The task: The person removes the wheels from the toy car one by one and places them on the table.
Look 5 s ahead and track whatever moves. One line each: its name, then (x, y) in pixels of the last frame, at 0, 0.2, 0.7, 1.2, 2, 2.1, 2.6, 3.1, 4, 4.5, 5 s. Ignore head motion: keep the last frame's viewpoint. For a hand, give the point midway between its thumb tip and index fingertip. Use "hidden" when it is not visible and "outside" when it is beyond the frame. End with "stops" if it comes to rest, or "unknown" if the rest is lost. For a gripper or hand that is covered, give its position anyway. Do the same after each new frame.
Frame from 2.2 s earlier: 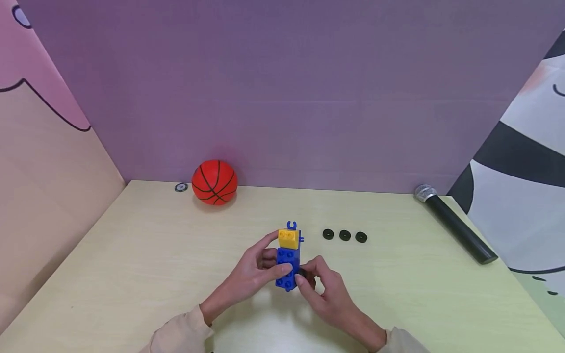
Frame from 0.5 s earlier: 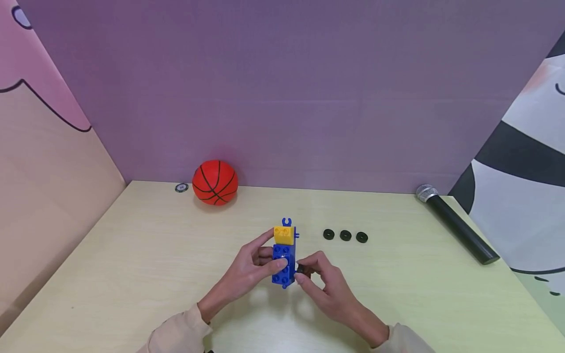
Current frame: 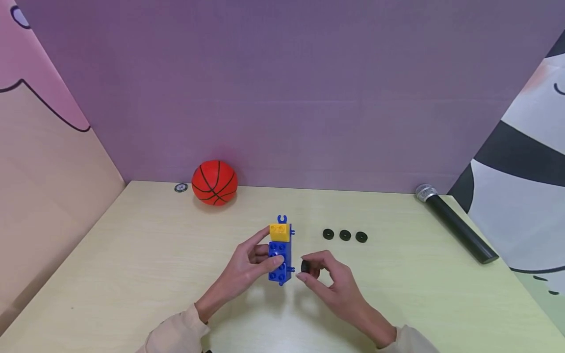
small black toy wheel: (305, 267) (309, 267) (325, 263) (344, 256) (371, 246) (373, 245) (380, 241) stops
right hand: (311, 263) (314, 264) (329, 261) (346, 255) (375, 245) (376, 244) (383, 239) (384, 235) stops

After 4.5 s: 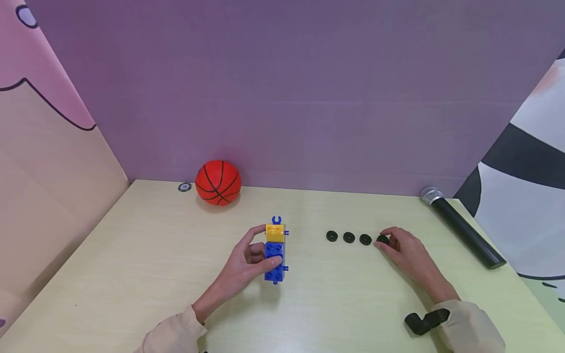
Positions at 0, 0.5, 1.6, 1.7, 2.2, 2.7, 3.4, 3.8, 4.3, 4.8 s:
blue and yellow toy block car: (275, 252) (275, 252) (276, 254) (275, 253) (279, 257) (288, 271) (297, 286) (302, 275) (303, 275) (298, 271)
left hand: (286, 238) (286, 239) (286, 239) (286, 239) (290, 242) (303, 257) (307, 275) (298, 269) (292, 271) (291, 266)
right hand: (385, 237) (384, 237) (387, 236) (388, 235) (377, 242) (343, 260) (319, 279) (328, 273) (329, 273) (324, 270)

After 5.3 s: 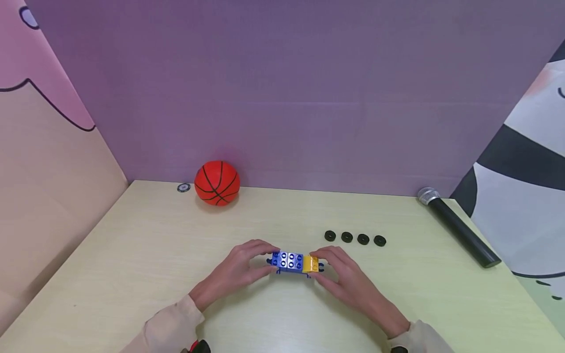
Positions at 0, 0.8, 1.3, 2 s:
right hand: (321, 263) (318, 255) stops

